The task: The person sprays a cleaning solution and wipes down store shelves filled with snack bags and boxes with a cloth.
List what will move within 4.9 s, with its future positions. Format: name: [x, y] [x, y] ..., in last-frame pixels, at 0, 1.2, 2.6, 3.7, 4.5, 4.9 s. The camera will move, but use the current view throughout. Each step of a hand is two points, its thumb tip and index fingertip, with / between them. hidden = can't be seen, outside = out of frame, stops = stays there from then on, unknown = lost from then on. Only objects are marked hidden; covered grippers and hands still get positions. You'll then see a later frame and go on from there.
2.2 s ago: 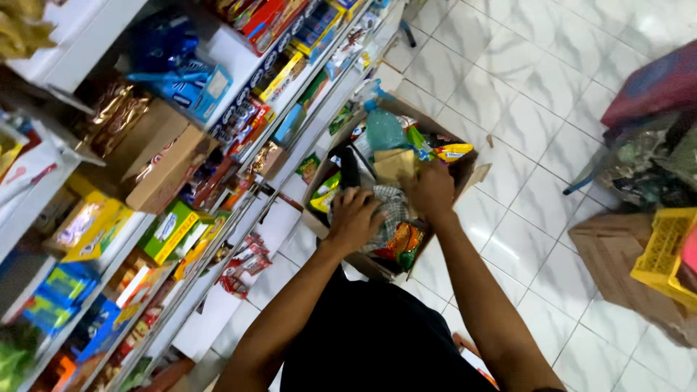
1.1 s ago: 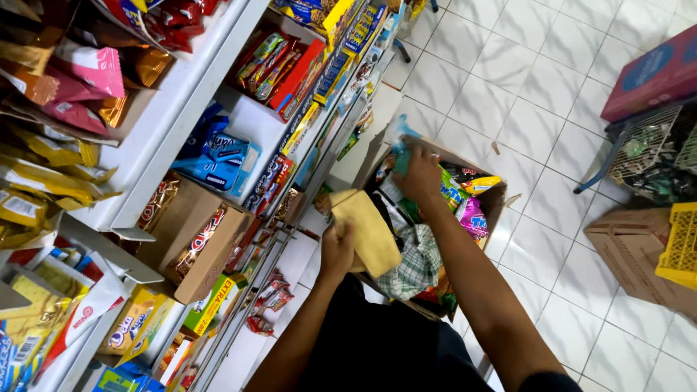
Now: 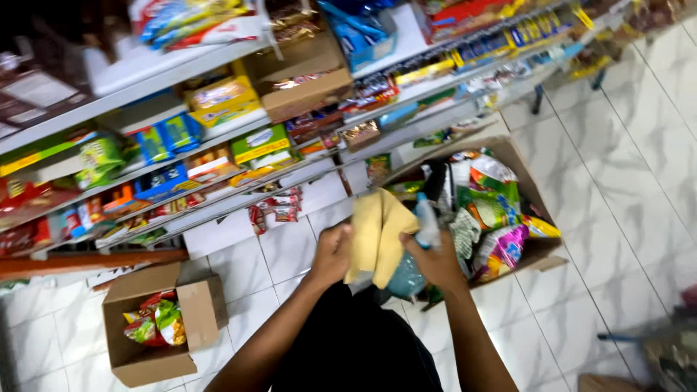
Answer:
yellow cleaning cloth: [379, 236] [54, 334] outside [26, 342] outside hidden
teal spray bottle: [412, 259] [87, 332] outside [6, 374] outside outside
left hand: [350, 226]/[364, 229] [47, 335]/[63, 317] outside outside outside outside
right hand: [403, 236]/[407, 239] [58, 330]/[71, 318] [0, 325]/outside [14, 353]/[24, 325] outside unknown

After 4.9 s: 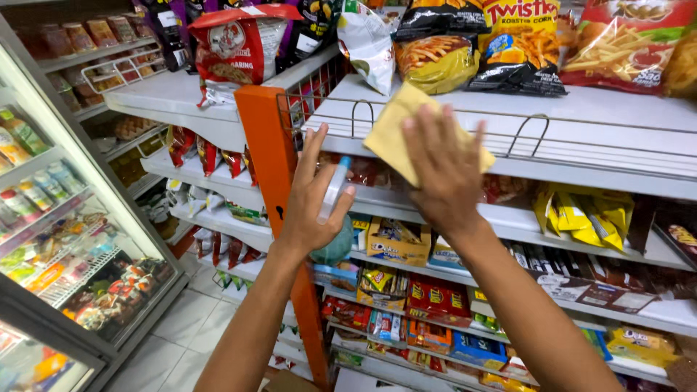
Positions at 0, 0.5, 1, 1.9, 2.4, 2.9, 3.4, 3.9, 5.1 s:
yellow cleaning cloth: [419, 136] [457, 162] [415, 166] [557, 189] [693, 191] outside outside outside outside
teal spray bottle: [332, 223] [322, 221] [345, 225] [443, 244] [542, 260] [676, 285] outside outside outside
left hand: [350, 190]/[343, 179] [338, 187]/[330, 181] [365, 196]/[356, 182] [467, 218]/[460, 203] [573, 237]/[566, 216] outside outside outside outside
right hand: [417, 162]/[405, 115] [454, 181]/[427, 152] [416, 186]/[393, 154] [566, 225]/[555, 177] [679, 217]/[674, 170] outside outside outside outside

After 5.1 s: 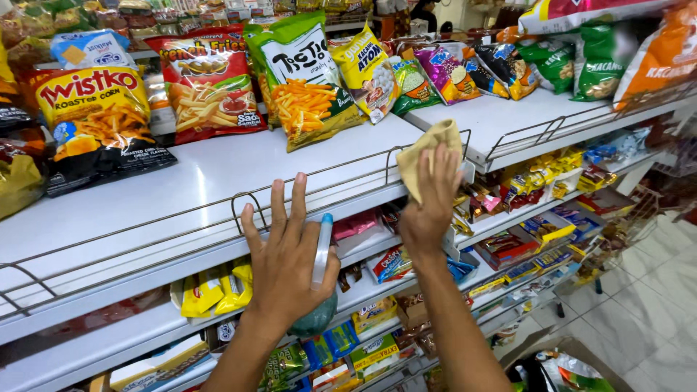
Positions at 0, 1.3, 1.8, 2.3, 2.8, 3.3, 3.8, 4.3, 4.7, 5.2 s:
yellow cleaning cloth: [429, 158] [293, 213] [185, 251] [26, 299] outside outside outside outside [44, 314] [72, 300]
teal spray bottle: [316, 294] [257, 340] [139, 388] outside outside outside outside outside outside outside
left hand: [329, 253]/[316, 231] [270, 298]/[263, 250] [150, 350]/[151, 297] outside/[10, 373] outside outside outside outside outside outside
right hand: [421, 197]/[421, 152] [303, 255]/[267, 219] [194, 285]/[155, 244] [47, 336]/outside outside outside outside outside [61, 344]/outside [88, 334]/[22, 293]

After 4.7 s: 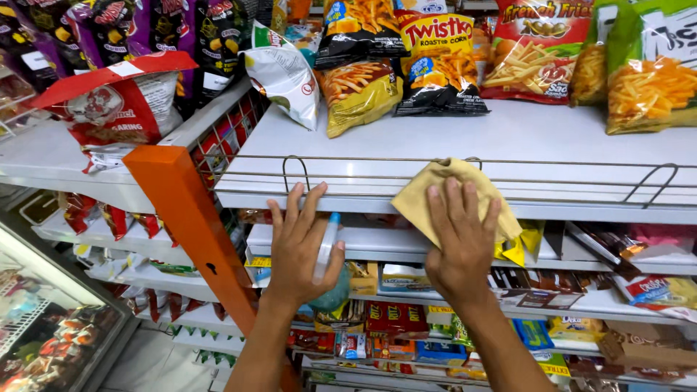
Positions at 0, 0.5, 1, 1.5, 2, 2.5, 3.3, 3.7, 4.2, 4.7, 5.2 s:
yellow cleaning cloth: [454, 204] [472, 202] [419, 219] [311, 212] [324, 222] [293, 228] [499, 235] [676, 249] [670, 249] outside outside
teal spray bottle: [329, 278] [335, 278] [302, 290] [258, 295] [231, 294] [250, 299] [420, 311] [507, 323] [568, 334] [661, 353] outside
left hand: [338, 244]/[330, 231] [343, 244]/[338, 227] [299, 252]/[289, 240] [249, 263]/[254, 246] [231, 256]/[234, 243] [250, 269]/[243, 262] [437, 289]/[434, 270] [532, 299]/[517, 282] [601, 307]/[594, 288] outside/[694, 304] outside
right hand: [441, 230]/[431, 182] [458, 231]/[455, 182] [426, 243]/[387, 220] [313, 240]/[280, 206] [321, 240]/[277, 228] [295, 251]/[256, 228] [518, 265]/[483, 232] outside/[667, 245] [678, 269]/[656, 245] outside outside

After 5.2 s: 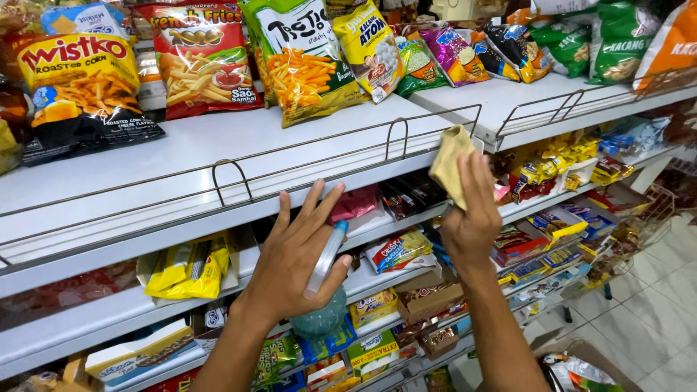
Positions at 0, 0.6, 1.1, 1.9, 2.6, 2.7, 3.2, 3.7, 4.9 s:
yellow cleaning cloth: [455, 166] [458, 155] [352, 161] [425, 103] [182, 135] [177, 136] [200, 130] [196, 134] [190, 140]
teal spray bottle: [320, 297] [249, 301] [226, 291] [244, 276] [122, 332] [117, 336] [90, 346] [102, 344] [103, 359]
left hand: [345, 262]/[336, 242] [261, 268]/[255, 245] [249, 250]/[241, 226] [270, 237]/[264, 214] [112, 242]/[128, 248] [110, 241]/[128, 250] [101, 236]/[109, 247] [106, 242]/[115, 257] [114, 257]/[109, 275]
right hand: [464, 202]/[460, 158] [436, 183]/[447, 143] [355, 183]/[330, 157] [439, 117]/[431, 87] [243, 134]/[168, 120] [233, 139]/[166, 118] [240, 130]/[193, 114] [234, 133]/[187, 115] [236, 139]/[179, 119]

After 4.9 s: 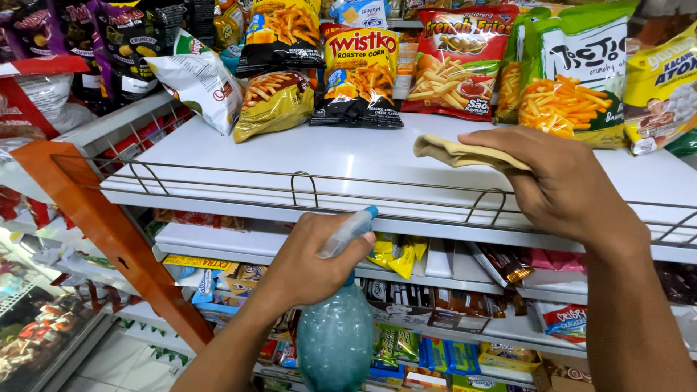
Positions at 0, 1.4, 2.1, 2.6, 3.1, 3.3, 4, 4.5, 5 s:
yellow cleaning cloth: [468, 155] [546, 154] [633, 166] outside outside outside [635, 185] [689, 206] [614, 207]
teal spray bottle: [337, 318] [369, 324] [438, 348] [563, 360] [582, 369] [607, 376] [571, 324] [511, 298] [507, 297]
left hand: [369, 239]/[353, 246] [412, 238]/[388, 248] [494, 277]/[474, 280] [648, 280]/[604, 283] [669, 290]/[623, 294] outside/[651, 303] [621, 289]/[627, 244] [569, 275]/[570, 238] [571, 272]/[564, 236]
right hand: [514, 168]/[472, 133] [597, 174]/[555, 132] [690, 194]/[655, 143] outside outside outside [658, 204]/[638, 176] outside/[675, 211] [636, 226]/[620, 218]

